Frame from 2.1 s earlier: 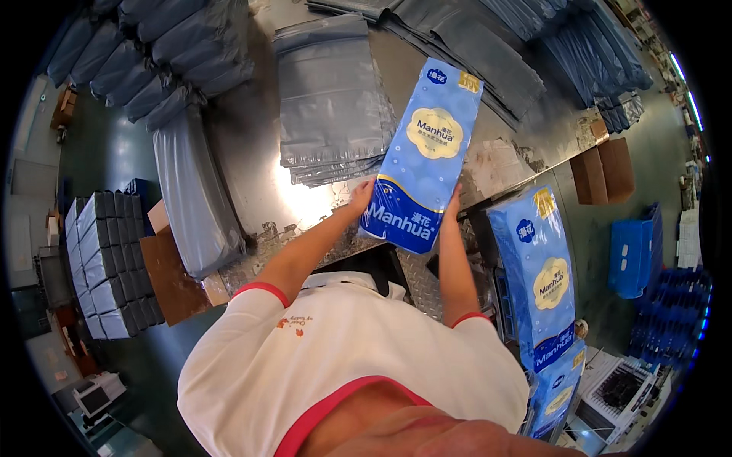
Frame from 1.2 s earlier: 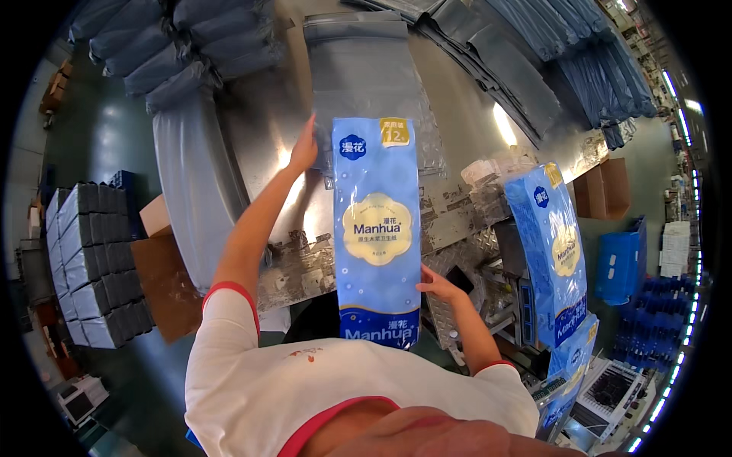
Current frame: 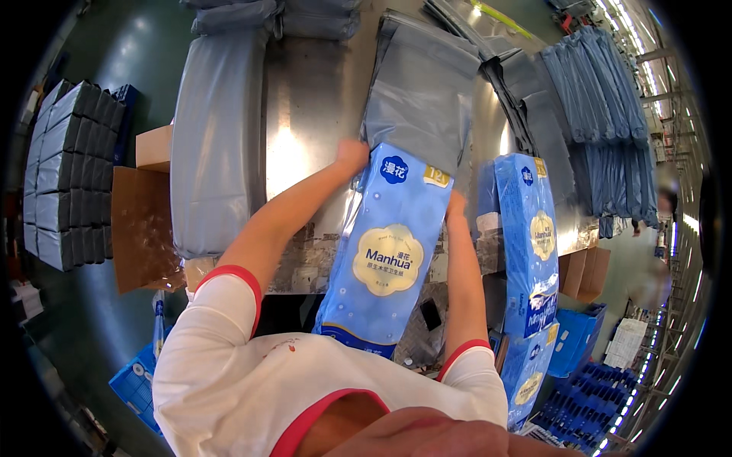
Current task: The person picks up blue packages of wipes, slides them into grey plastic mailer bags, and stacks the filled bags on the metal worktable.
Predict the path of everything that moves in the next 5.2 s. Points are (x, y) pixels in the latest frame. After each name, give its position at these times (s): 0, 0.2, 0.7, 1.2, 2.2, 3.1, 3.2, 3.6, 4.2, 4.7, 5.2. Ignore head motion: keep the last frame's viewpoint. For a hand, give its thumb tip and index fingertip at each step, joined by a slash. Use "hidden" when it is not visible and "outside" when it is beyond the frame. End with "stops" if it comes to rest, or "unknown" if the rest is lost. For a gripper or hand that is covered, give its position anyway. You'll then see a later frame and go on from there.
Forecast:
blue Manhua tissue package: (528, 242) (528, 242) (528, 242) (528, 242) (528, 242) (528, 242) (528, 242) (528, 242) (528, 242) (522, 218) (507, 238)
grey plastic mailer bag: (420, 103) (422, 137) (399, 195) (395, 160) (401, 167) (417, 138) (415, 139) (262, 150) (196, 140) stops
left hand: (362, 154)/(360, 154) (340, 207)/(337, 208) (353, 280)/(359, 274) (308, 227)/(308, 240) (303, 229)/(332, 229) (366, 173)/(360, 165) (359, 170)/(358, 161) (216, 258)/(218, 232) (140, 242)/(137, 232) (289, 210)/(293, 196) (421, 220)/(419, 230)
right hand: (437, 194)/(441, 196) (421, 242)/(425, 243) (362, 299)/(363, 293) (400, 259)/(387, 259) (399, 272)/(387, 258) (435, 203)/(417, 197) (430, 201)/(416, 193) (316, 254)/(320, 219) (389, 190)/(397, 176) (546, 247)/(542, 259) (485, 245)/(470, 235)

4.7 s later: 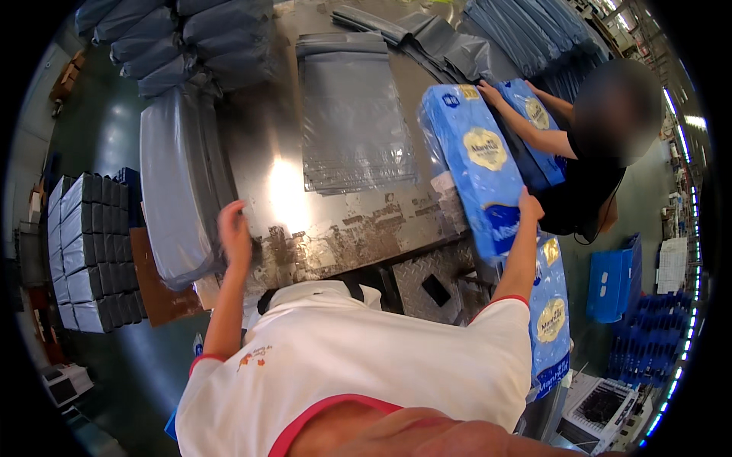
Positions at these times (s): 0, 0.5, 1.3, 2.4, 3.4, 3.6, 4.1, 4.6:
blue Manhua tissue package: (478, 166) (431, 181) (354, 225) (352, 209) (358, 216) (355, 223) hidden hidden
grey plastic mailer bag: (355, 118) (355, 118) (355, 118) (343, 92) (345, 90) (355, 113) (346, 176) (343, 139)
left hand: (245, 218)/(244, 206) (372, 200)/(380, 210) (299, 179)/(297, 167) (323, 146)/(323, 131) (317, 155)/(317, 157) (315, 196)/(315, 199) (333, 277)/(334, 273) (289, 254)/(292, 261)
right hand: (524, 187)/(528, 202) (455, 206)/(439, 201) (399, 265)/(398, 259) (396, 129)/(396, 127) (393, 156)/(400, 156) (395, 203)/(402, 202) (360, 280)/(364, 277) (379, 229)/(374, 237)

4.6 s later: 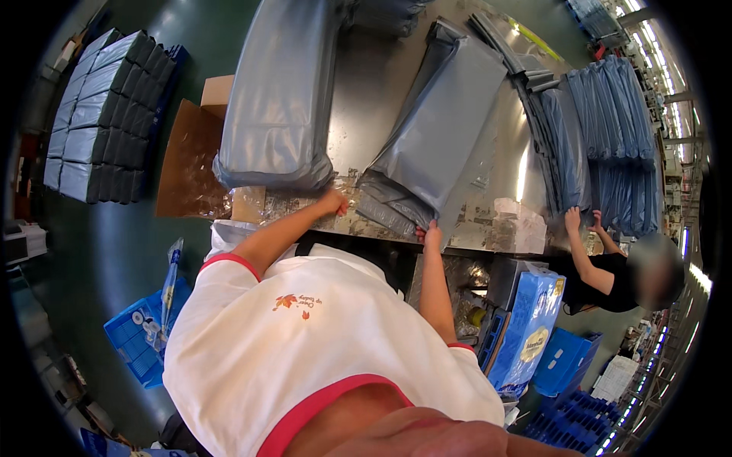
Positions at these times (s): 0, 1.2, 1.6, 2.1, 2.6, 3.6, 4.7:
grey plastic mailer bag: (440, 128) (446, 120) (451, 121) (452, 124) (439, 108) (262, 66) (262, 66)
grey plastic mailer bag: hidden (389, 220) (389, 220) (389, 220) (403, 199) (437, 147) (458, 101)
left hand: (346, 201)/(345, 209) (368, 176)/(380, 176) (376, 169)/(384, 169) (405, 136)/(402, 144) (389, 141)/(381, 125) (385, 188)/(396, 176) (411, 180)/(417, 161)
right hand: (433, 219)/(424, 223) (440, 224)/(431, 210) (461, 214)/(460, 216) (460, 180)/(455, 177) (457, 181)/(450, 167) (424, 202)/(422, 198) (493, 42)/(505, 38)

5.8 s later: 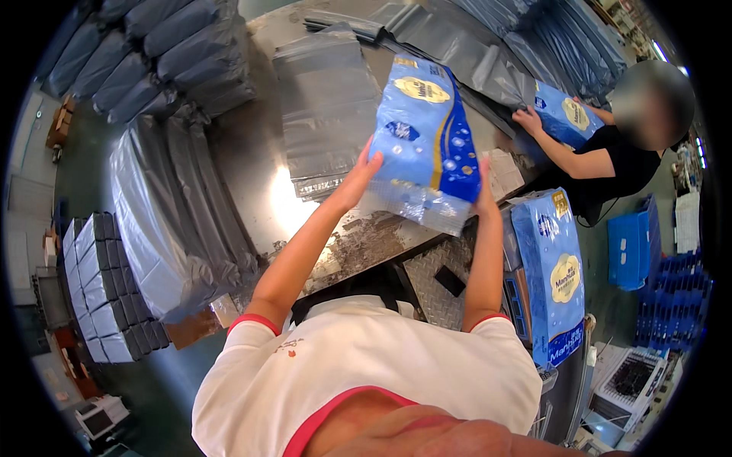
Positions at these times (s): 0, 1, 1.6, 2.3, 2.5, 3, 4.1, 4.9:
blue Manhua tissue package: (423, 131) (341, 195) (347, 246) (353, 246) (352, 240) hidden hidden hidden
grey plastic mailer bag: (328, 114) (328, 114) (304, 120) (306, 126) (306, 124) (314, 207) (313, 162) (301, 144)
left hand: (381, 154)/(374, 136) (318, 199)/(297, 184) (287, 168)/(286, 156) (292, 172)/(289, 168) (297, 182)/(297, 184) (319, 308)/(320, 305) (190, 330)/(185, 328) (290, 237)/(298, 229)
right hand: (484, 160)/(458, 157) (355, 187)/(373, 166) (365, 151)/(366, 147) (373, 159)/(374, 156) (375, 172)/(380, 174) (378, 301)/(378, 293) (384, 229)/(381, 237) (385, 227)/(370, 220)

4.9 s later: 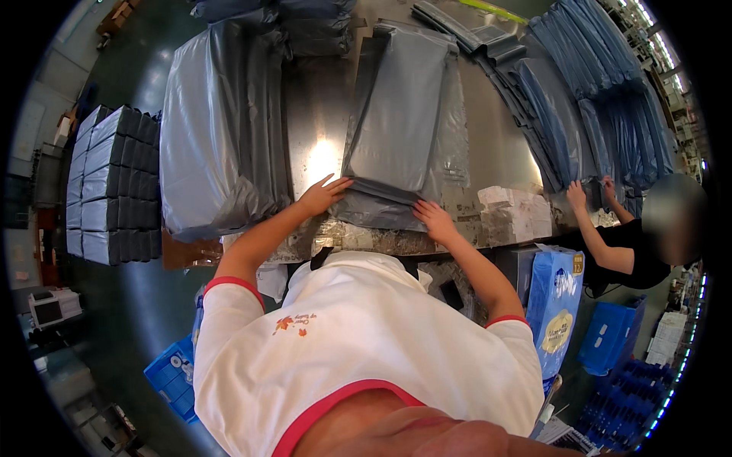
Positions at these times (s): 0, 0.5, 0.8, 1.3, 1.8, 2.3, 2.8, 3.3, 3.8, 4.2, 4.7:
grey plastic mailer bag: (398, 117) (401, 106) (407, 98) (251, 119) (157, 151) (181, 147) (198, 128) (182, 105) stops
left hand: (333, 198)/(343, 194) (351, 158)/(355, 171) (372, 140)/(370, 140) (231, 224)/(234, 189) (136, 212)/(160, 200) (168, 214)/(182, 208) (164, 178)/(173, 173) (310, 239)/(311, 237) (350, 197)/(335, 191) (345, 190)/(336, 195) (350, 157)/(343, 144)
right hand: (426, 225)/(415, 213) (428, 174)/(423, 179) (438, 149)/(426, 149) (360, 187)/(348, 158) (219, 165)/(240, 139) (241, 166)/(242, 156) (262, 155)/(261, 145) (422, 196)/(420, 194) (432, 104)/(437, 100) (420, 62)/(421, 64) (494, 134)/(508, 123)

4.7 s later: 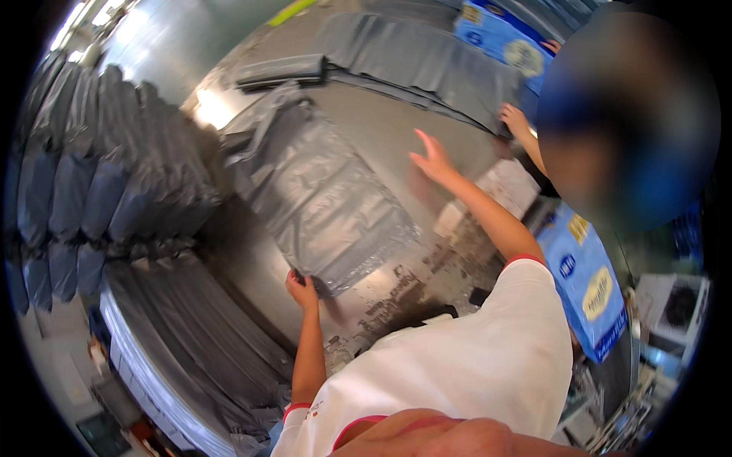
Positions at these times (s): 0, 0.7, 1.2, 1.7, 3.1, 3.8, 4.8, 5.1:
blue Manhua tissue package: (583, 283) (551, 316) (416, 265) (382, 288) (326, 436) (329, 431) (372, 340) (389, 331)
grey plastic mailer bag: (320, 197) (301, 157) (301, 157) (301, 157) (301, 157) (301, 157) (301, 157) (327, 165)
left hand: (307, 277)/(293, 271) (353, 311)/(349, 302) (348, 303)/(342, 293) (285, 251)/(271, 238) (346, 394)/(325, 362) (358, 403)/(325, 363) (303, 242)/(297, 229) (341, 265)/(330, 242)
right hand: (414, 156)/(420, 130) (500, 243)/(508, 243) (403, 157)/(411, 159) (441, 309)/(443, 289) (450, 356)/(429, 339) (450, 373)/(445, 336) (425, 232)/(428, 228) (394, 203)/(394, 198)

